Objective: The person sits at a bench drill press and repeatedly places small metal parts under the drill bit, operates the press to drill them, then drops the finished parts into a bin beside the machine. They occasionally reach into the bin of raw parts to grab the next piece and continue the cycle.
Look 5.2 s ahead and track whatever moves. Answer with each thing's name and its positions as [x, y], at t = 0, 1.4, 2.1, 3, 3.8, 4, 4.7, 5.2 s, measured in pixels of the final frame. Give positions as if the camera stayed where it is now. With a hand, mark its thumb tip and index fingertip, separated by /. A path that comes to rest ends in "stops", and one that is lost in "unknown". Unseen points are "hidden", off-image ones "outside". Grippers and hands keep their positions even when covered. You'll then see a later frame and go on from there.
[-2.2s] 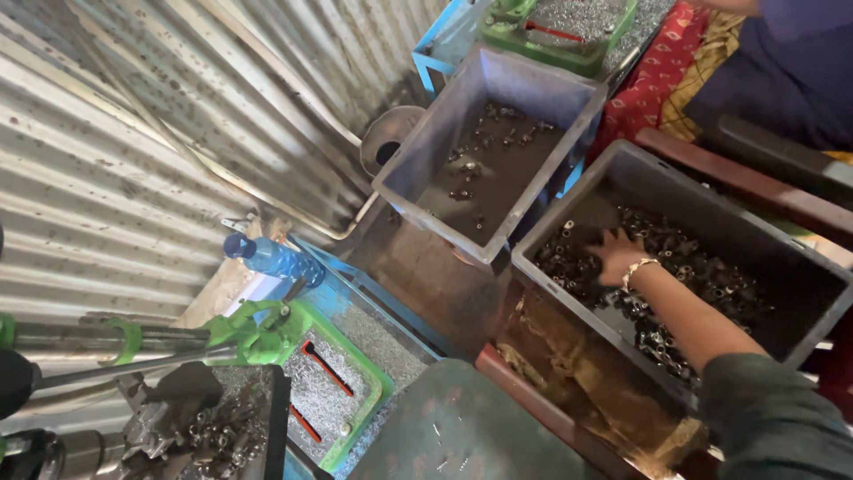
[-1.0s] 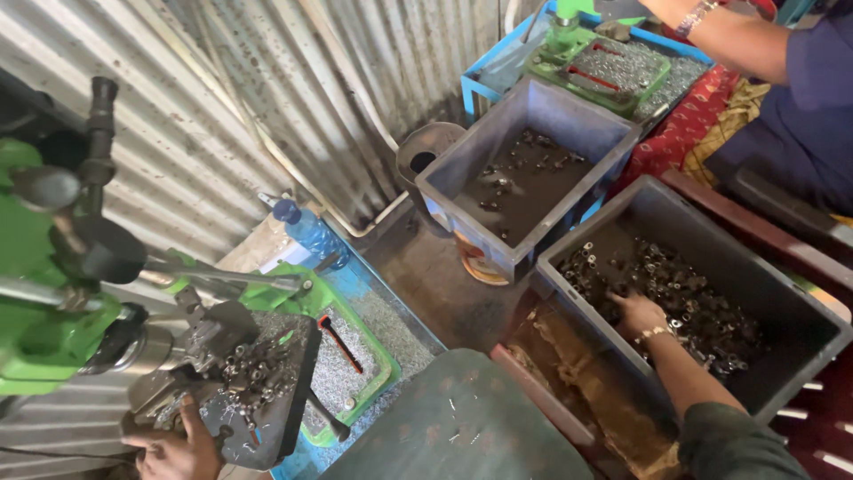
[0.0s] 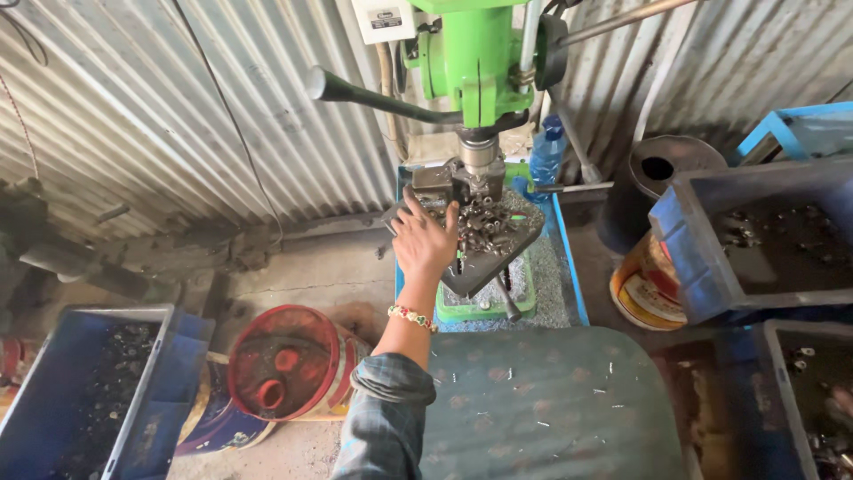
handful of small metal parts: hidden [451, 226] [448, 224] [469, 230] stops
small metal part: hidden hidden hidden hidden hidden hidden [487, 226] [522, 236]
left hand: [453, 205]/[400, 191] [456, 240]/[426, 219] [455, 240]/[428, 219] [477, 241]/[425, 210] [471, 249]/[428, 216] [467, 249]/[424, 218] [488, 259]/[425, 218] [491, 261]/[424, 221]
right hand: [804, 376]/[848, 367] [439, 238]/[453, 216] [441, 236]/[452, 217] [492, 214]/[509, 191] [465, 247]/[472, 206] [470, 249]/[477, 217] [482, 243]/[497, 229] [510, 249]/[523, 242]

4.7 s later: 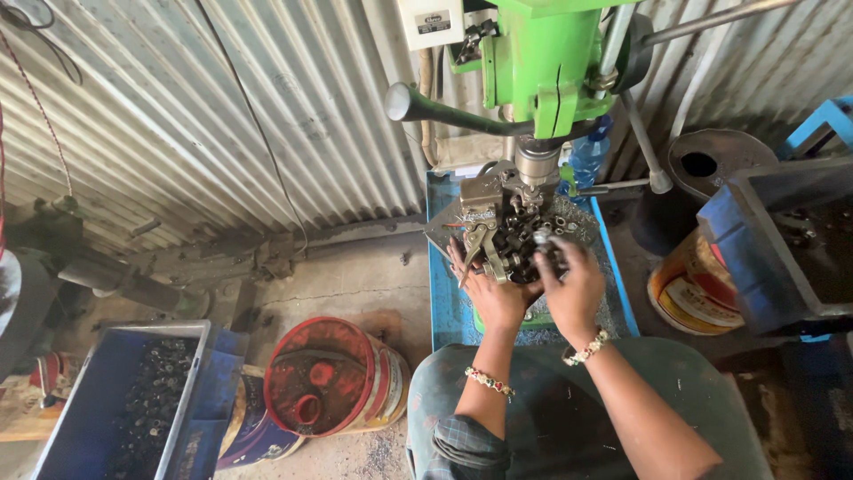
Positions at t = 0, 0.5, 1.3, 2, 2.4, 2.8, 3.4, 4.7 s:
flat metal clamp lever: [475, 248] [475, 248] [475, 248] [475, 248] [475, 248] [475, 248] hidden [521, 231]
small metal part: [542, 237] [580, 247] [520, 229] [576, 213] [624, 244] [578, 249] [536, 215] hidden
left hand: [543, 272]/[476, 231] [546, 274]/[475, 234] [526, 256]/[457, 240] [549, 272]/[481, 226] [547, 272]/[459, 260] [546, 321]/[482, 315] [480, 205]/[439, 198] [494, 180]/[465, 169]
right hand: [538, 256]/[553, 240] [568, 262]/[580, 254] [522, 247]/[532, 235] [572, 222]/[584, 217] [614, 254]/[625, 247] [600, 263]/[587, 251] [537, 220]/[538, 210] outside

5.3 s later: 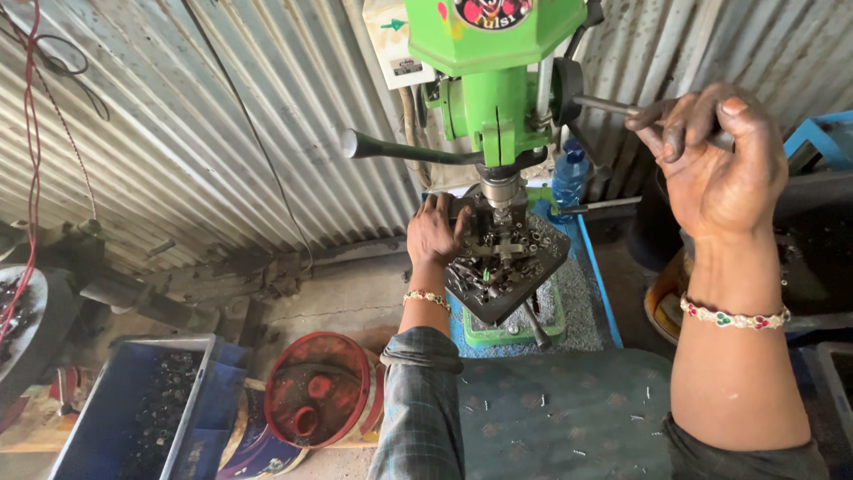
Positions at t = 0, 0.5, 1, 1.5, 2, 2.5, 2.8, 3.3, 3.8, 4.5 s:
drill press feed handle: [640, 113] [641, 120] [641, 124] [635, 126] [634, 129] [633, 132] [632, 132] [629, 133] [657, 56] [657, 56]
left hand: [467, 207]/[447, 200] [467, 207]/[445, 199] [468, 208]/[447, 203] [466, 208]/[446, 198] [467, 208]/[446, 198] [468, 208]/[447, 200] [470, 206]/[447, 201] [471, 206]/[449, 197] [461, 211]/[428, 196] [454, 225]/[410, 223]
right hand: [734, 108]/[701, 149] [725, 123]/[676, 135] [721, 136]/[675, 146] [716, 141]/[663, 148] [713, 146]/[665, 156] [714, 152]/[666, 149] [711, 156]/[665, 151] [706, 166]/[664, 165] [659, 201]/[656, 157] [506, 238]/[510, 225]

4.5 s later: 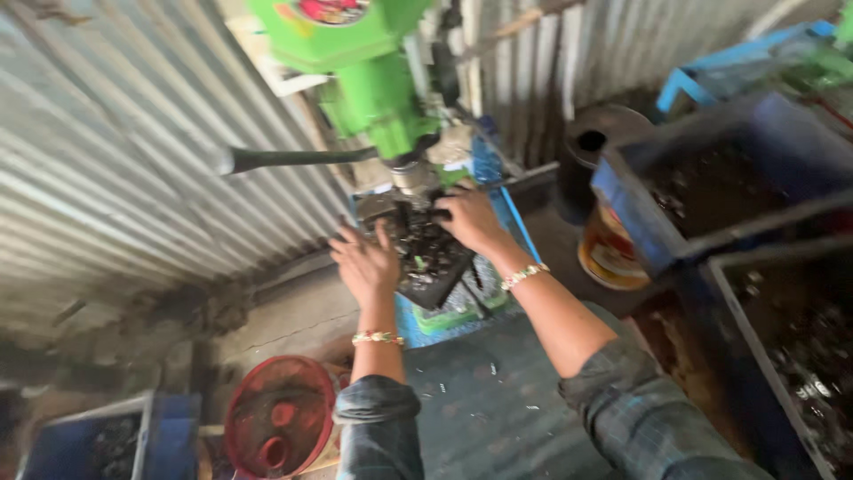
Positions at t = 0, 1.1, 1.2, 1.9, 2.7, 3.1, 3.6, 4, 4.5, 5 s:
drill press feed handle: [513, 27] [513, 27] [513, 27] [513, 27] [513, 27] [513, 27] [520, 26] [512, 87] [516, 93] [518, 99]
left hand: [380, 220]/[336, 227] [385, 219]/[341, 224] [385, 220]/[343, 224] [384, 220]/[345, 223] [387, 219]/[347, 219] [383, 214]/[342, 205] [398, 214]/[367, 197] [393, 215]/[364, 195] stops
right hand: [435, 223]/[436, 209] [453, 241]/[446, 224] [452, 241]/[444, 223] [442, 218]/[443, 210] [431, 206]/[433, 199] [477, 197]/[479, 189] outside/[580, 5] [593, 83]/[567, 117] [590, 92]/[562, 122] [587, 107]/[563, 135]

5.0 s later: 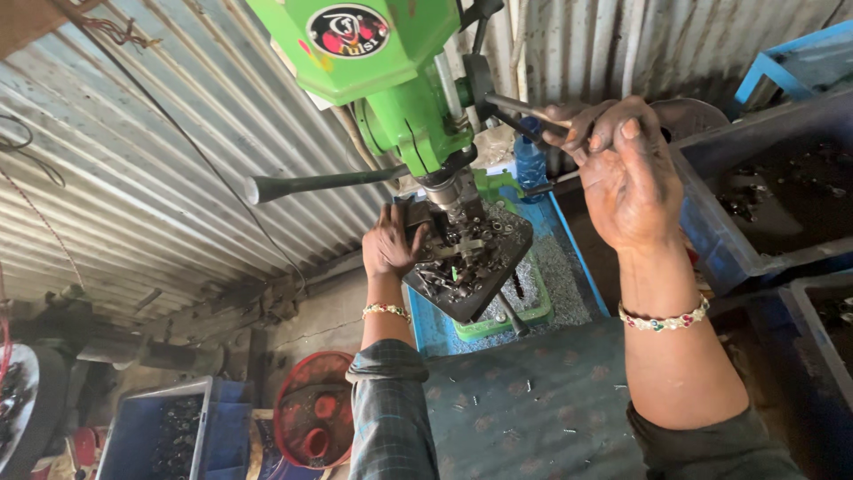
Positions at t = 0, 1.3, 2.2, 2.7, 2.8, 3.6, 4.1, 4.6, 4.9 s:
drill press feed handle: [553, 117] [550, 132] [559, 134] [562, 32] stops
small metal part: hidden hidden hidden hidden hidden hidden hidden [507, 213] [487, 223]
left hand: [425, 224]/[400, 206] [427, 224]/[402, 206] [428, 223]/[403, 205] [417, 232]/[371, 221] [415, 235]/[367, 237] [433, 231]/[383, 223] stops
right hand: [631, 124]/[604, 153] [638, 145]/[606, 169] [644, 162]/[615, 183] [595, 174]/[570, 163] [517, 212]/[510, 204] [623, 221]/[617, 214] [508, 243]/[503, 215] [493, 232]/[497, 212] [475, 230]/[474, 219]

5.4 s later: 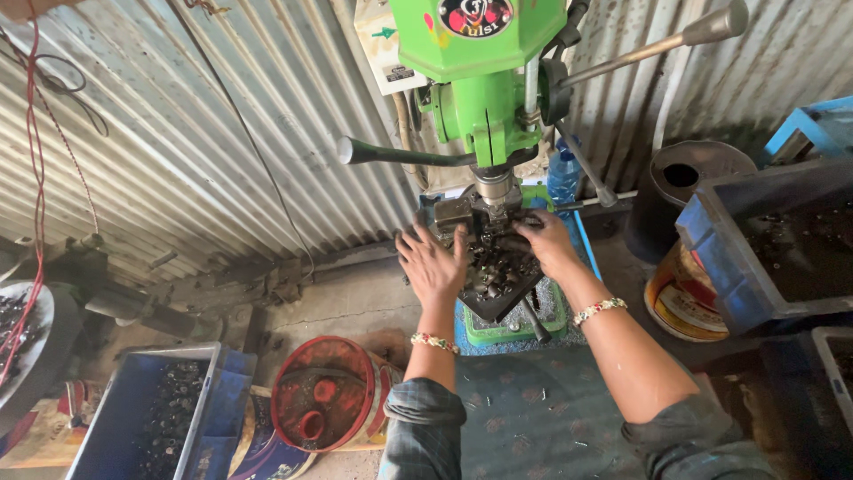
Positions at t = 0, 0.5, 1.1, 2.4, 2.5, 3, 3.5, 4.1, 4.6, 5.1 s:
drill press feed handle: [646, 52] [646, 52] [639, 113] [640, 135] [640, 135] [637, 140] [635, 144] [634, 148] stops
left hand: [459, 227]/[409, 221] [468, 219]/[432, 193] [465, 223]/[437, 206] [464, 223]/[437, 203] [465, 224]/[438, 204] [464, 224]/[437, 206] [465, 224]/[436, 205] [466, 223]/[438, 204] [466, 221]/[437, 202] [460, 217]/[429, 198]
right hand: [513, 222]/[512, 212] [762, 130]/[754, 118] [717, 101]/[697, 103] [703, 153]/[696, 147] [704, 153]/[695, 149] [699, 164]/[687, 158] [695, 171]/[677, 170] [698, 180]/[684, 178] [696, 183]/[684, 178] [692, 213]/[702, 166]

